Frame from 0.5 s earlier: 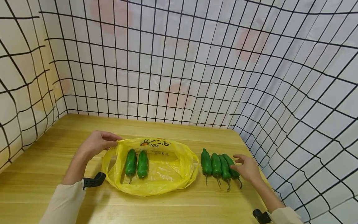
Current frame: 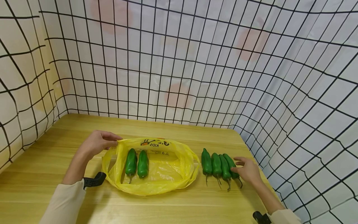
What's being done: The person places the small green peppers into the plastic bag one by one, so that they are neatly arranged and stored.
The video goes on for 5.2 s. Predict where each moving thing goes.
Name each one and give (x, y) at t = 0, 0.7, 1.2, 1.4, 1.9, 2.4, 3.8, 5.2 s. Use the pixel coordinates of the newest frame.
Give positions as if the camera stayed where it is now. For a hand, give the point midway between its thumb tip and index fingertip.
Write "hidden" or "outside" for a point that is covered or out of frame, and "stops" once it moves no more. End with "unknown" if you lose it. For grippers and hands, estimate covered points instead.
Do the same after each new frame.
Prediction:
small green pepper: (231, 166) (231, 166) (231, 166) (231, 166) (231, 166) (231, 166) (229, 157) (207, 145)
right hand: (235, 163) (234, 164) (234, 165) (234, 165) (234, 165) (234, 165) (232, 158) (211, 147)

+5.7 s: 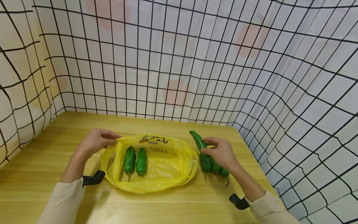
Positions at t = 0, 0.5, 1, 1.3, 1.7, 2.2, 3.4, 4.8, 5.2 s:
small green pepper: (199, 142) (192, 145) (182, 149) (176, 152) (170, 154) (161, 154) (156, 157) (153, 160) (153, 160)
right hand: (204, 144) (197, 146) (188, 151) (182, 155) (174, 156) (164, 155) (157, 157) (155, 163) (154, 163)

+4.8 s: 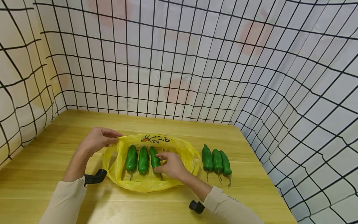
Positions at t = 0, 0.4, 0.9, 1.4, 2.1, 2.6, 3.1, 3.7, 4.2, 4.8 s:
right hand: (157, 162) (156, 162) (157, 160) (165, 155) (181, 150) (193, 148) (205, 149) (218, 150) (227, 155) (228, 158)

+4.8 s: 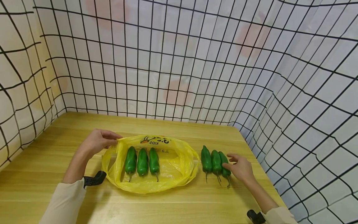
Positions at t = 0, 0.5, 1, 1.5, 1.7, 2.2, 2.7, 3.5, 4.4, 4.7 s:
small green pepper: (225, 164) (225, 164) (226, 165) (226, 165) (225, 165) (226, 165) (227, 162) (220, 153) (205, 147) (200, 147)
right hand: (227, 159) (226, 161) (227, 162) (226, 162) (227, 162) (227, 162) (228, 160) (221, 150) (208, 145) (203, 145)

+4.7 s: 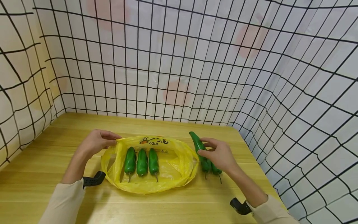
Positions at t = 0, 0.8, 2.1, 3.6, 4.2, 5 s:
small green pepper: (199, 146) (187, 150) (175, 156) (167, 158) (167, 160) (165, 161)
right hand: (202, 145) (190, 149) (176, 155) (167, 156) (167, 158) (165, 160)

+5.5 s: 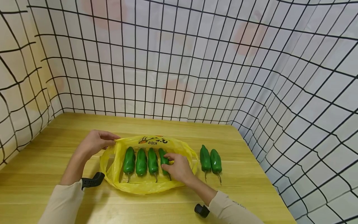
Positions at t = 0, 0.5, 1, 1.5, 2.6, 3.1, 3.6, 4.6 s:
right hand: (165, 161) (165, 161) (166, 159) (172, 155) (203, 146) (213, 150) (218, 153) (218, 158)

